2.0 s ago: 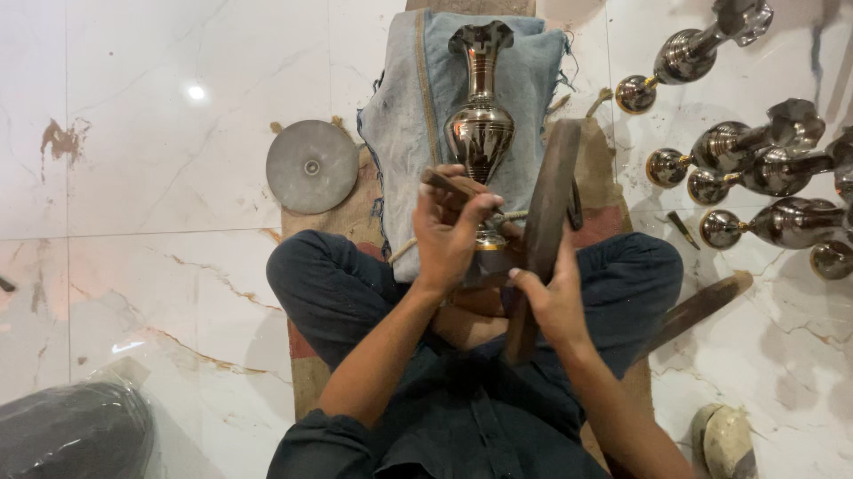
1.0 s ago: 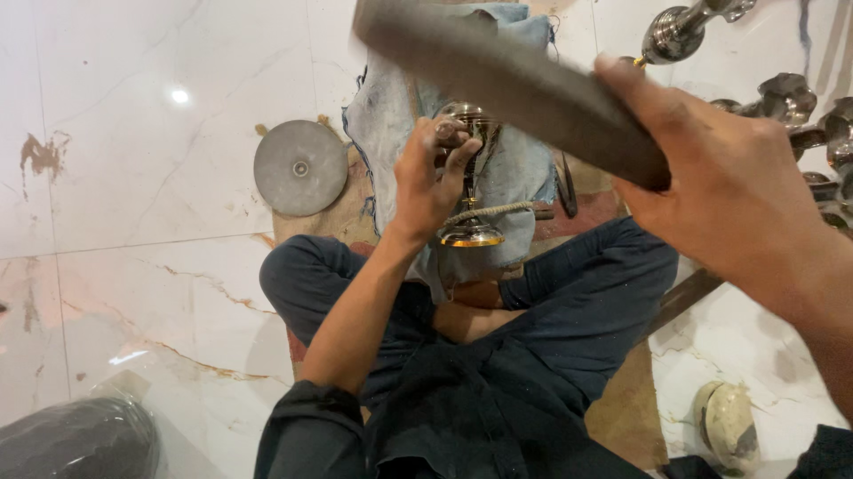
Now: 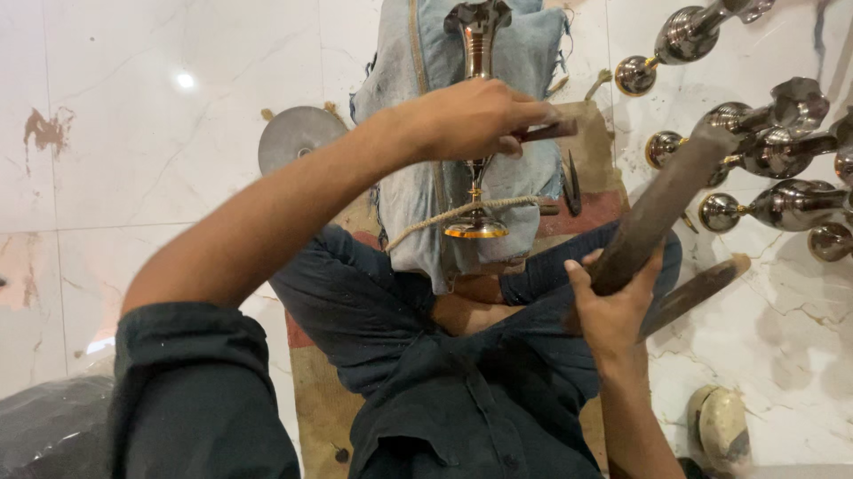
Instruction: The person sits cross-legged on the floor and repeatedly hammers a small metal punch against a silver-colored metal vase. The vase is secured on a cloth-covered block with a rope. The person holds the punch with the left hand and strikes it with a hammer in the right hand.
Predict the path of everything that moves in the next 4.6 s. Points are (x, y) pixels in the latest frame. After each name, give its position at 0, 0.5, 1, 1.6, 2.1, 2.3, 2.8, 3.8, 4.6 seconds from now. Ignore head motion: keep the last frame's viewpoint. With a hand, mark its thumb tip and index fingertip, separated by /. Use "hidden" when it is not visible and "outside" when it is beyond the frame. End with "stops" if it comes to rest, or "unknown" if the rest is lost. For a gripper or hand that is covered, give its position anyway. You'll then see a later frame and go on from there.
flat dark wooden hammer stick: (645, 229) (680, 244) (663, 190) (628, 166) (606, 116) (612, 118) (695, 140) (679, 234) (713, 146)
small metal punch: (544, 130) (546, 158) (529, 135) (455, 117) (447, 123) (455, 111) (520, 117) (552, 143) (519, 110)
left hand: (517, 150)/(551, 117) (516, 169)/(559, 146) (510, 151)/(540, 121) (487, 121)/(468, 100) (477, 120)/(462, 108) (482, 118)/(467, 106) (505, 144)/(542, 105) (521, 160)/(565, 135) (514, 134)/(528, 92)
right hand: (575, 265)/(651, 223) (582, 250)/(631, 232) (640, 238)/(686, 182) (647, 201)/(609, 116) (662, 144)/(577, 46) (674, 156)/(607, 66) (623, 202)/(675, 144) (588, 242)/(676, 214) (669, 207)/(686, 133)

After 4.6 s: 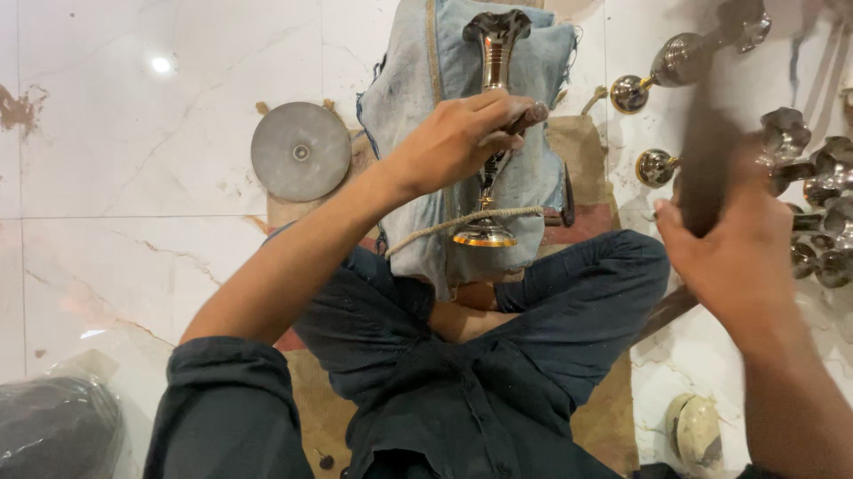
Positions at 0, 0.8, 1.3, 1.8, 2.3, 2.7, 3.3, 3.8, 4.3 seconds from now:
flat dark wooden hammer stick: (706, 166) (607, 81) (604, 46) (663, 145) (572, 200) (638, 196) (659, 107) (608, 198) (608, 177)
small metal punch: (524, 120) (454, 109) (474, 86) (541, 103) (559, 107) (566, 135) (515, 99) (454, 159) (441, 91)
left hand: (518, 144)/(535, 104) (487, 118)/(458, 93) (499, 112)/(485, 79) (525, 131)/(550, 84) (529, 133)/(575, 93) (530, 154)/(583, 123) (522, 125)/(523, 78) (483, 156)/(464, 143) (480, 108)/(449, 80)
right hand: (662, 222)/(683, 153) (668, 152)/(646, 56) (653, 95)/outside (668, 184)/(730, 107) (570, 245)/(611, 187) (624, 235)/(713, 200) (704, 174)/(669, 67) (547, 244)/(580, 205) (578, 219)/(626, 159)

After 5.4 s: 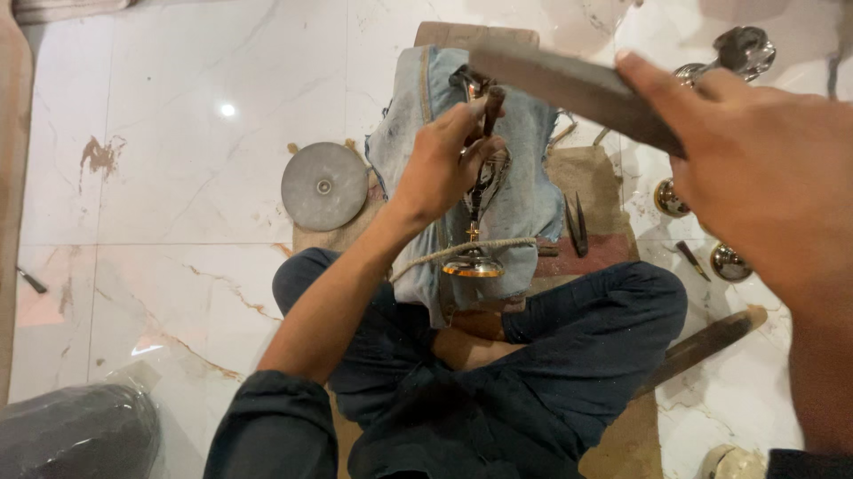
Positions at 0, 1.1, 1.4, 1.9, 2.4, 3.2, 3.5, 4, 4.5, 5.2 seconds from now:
flat dark wooden hammer stick: (620, 104) (729, 229) (662, 137) (580, 72) (542, 29) (678, 97) (658, 183) (553, 79) (577, 335) (546, 389)
small metal punch: (490, 112) (562, 141) (546, 118) (495, 111) (461, 120) (501, 97) (525, 109) (450, 122) (322, 211) (317, 204)
left hand: (499, 141)/(499, 104) (532, 165)/(567, 134) (530, 150)/(551, 99) (514, 139)/(499, 104) (492, 131)/(470, 113) (513, 126)/(506, 77) (525, 146)/(543, 102) (475, 126)/(469, 102) (342, 206)/(325, 195) (338, 196)/(320, 184)
right hand: (671, 148)/(635, 51) (676, 224)/(766, 201) (686, 194)/(707, 111) (699, 98)/(608, 26) (622, 77)/outside (682, 172)/(744, 72) (683, 212)/(675, 145) (632, 136)/(615, 28) (566, 365)/(602, 325) (475, 273)/(462, 257)

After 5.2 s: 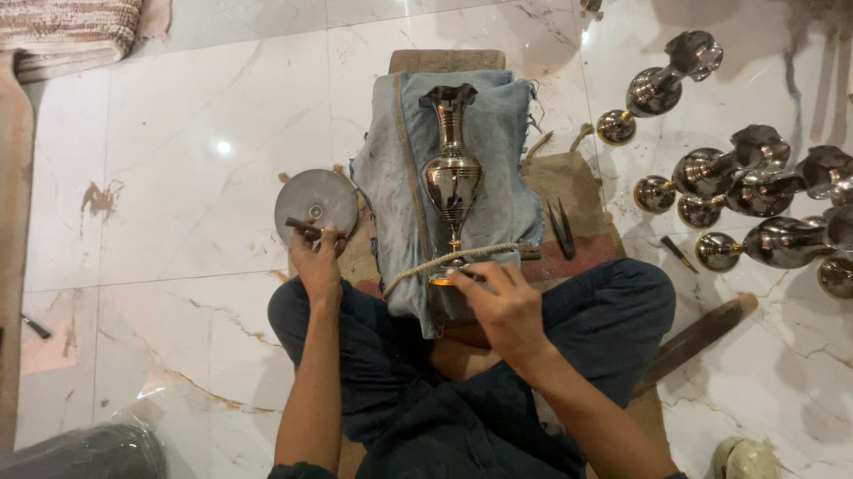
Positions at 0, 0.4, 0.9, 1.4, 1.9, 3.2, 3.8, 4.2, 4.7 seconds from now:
flat dark wooden hammer stick: (544, 406) (544, 406) (557, 334) (729, 231) (451, 155) (584, 233) (660, 181) (487, 126) (478, 115)
small metal punch: (311, 230) (325, 228) (465, 155) (521, 151) (454, 172) (552, 156) (537, 139) (466, 153) (430, 167)
left hand: (330, 220)/(313, 210) (345, 220)/(329, 211) (491, 178)/(483, 134) (516, 179)/(531, 129) (480, 173)/(462, 155) (527, 183)/(565, 145) (522, 170)/(546, 121) (487, 162)/(472, 145) (462, 162)/(439, 156)
right hand: (467, 284)/(453, 269) (500, 295)/(511, 270) (559, 331)/(570, 293) (678, 262)/(807, 214) (634, 184)/(528, 126) (603, 280)/(642, 217) (677, 217)/(722, 131) (636, 117)/(533, 54) (630, 155)/(547, 69)

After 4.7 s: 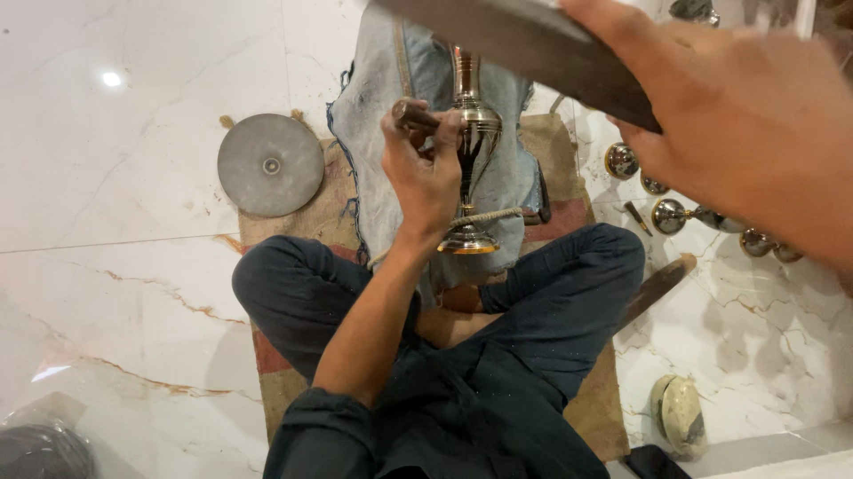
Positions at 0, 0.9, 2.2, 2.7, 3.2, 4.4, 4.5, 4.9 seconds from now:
flat dark wooden hammer stick: (566, 56) (570, 77) (638, 196) (701, 177) (702, 125) (596, 115) (565, 85) (614, 90)
small metal punch: (418, 118) (424, 110) (528, 88) (540, 125) (482, 115) (437, 151) (437, 126) (459, 117)
left hand: (455, 116)/(428, 106) (454, 112)/(435, 106) (517, 122)/(538, 66) (522, 154)/(555, 108) (499, 132)/(494, 95) (462, 136)/(448, 112) (465, 132)/(448, 113) (473, 130)/(468, 94)
right hand: (646, 119)/(580, 13) (640, 72)/(533, 6) (601, 240)/(644, 165) (654, 208)/(746, 145) (710, 171)/(689, 97) (652, 140)/(579, 70) (662, 138)/(576, 59) (682, 163)/(620, 94)

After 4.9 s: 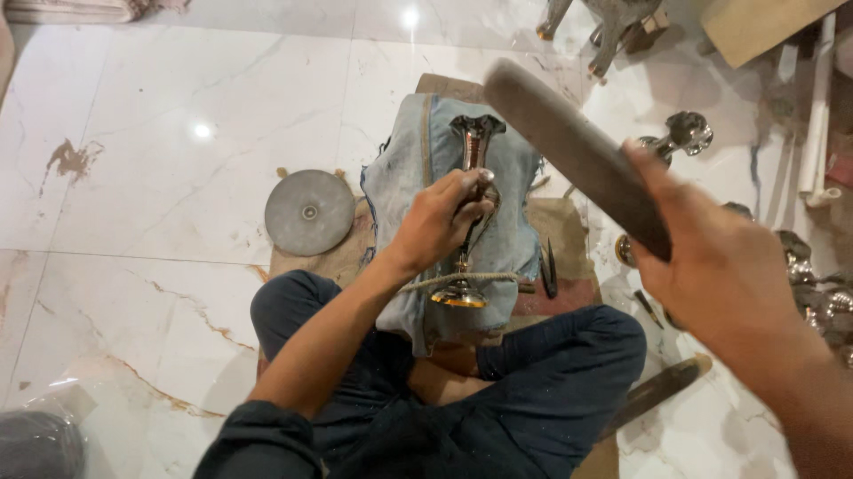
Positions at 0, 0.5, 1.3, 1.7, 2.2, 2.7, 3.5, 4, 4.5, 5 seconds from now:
flat dark wooden hammer stick: (613, 182) (653, 300) (635, 272) (687, 250) (617, 109) (604, 162) (540, 162) (617, 215) (650, 286) (585, 343)
small metal punch: (476, 190) (531, 218) (544, 192) (553, 182) (497, 172) (451, 200) (444, 186) (485, 178) (518, 208) (392, 81)
left hand: (488, 203)/(485, 172) (509, 236)/(550, 212) (521, 215)/(560, 182) (536, 210)/(569, 171) (516, 183)/(507, 157) (474, 191)/(461, 186) (469, 189)/(457, 184) (487, 197)/(494, 170) (498, 224)/(533, 203) (424, 113)/(419, 82)
right hand: (678, 254)/(617, 186) (591, 311)/(656, 284) (610, 301)/(656, 254) (662, 269)/(711, 208) (680, 172)/(619, 87) (589, 178)/(496, 143) (608, 198)/(536, 122) (622, 235)/(627, 166) (574, 303)/(619, 280) (551, 374)/(597, 347)

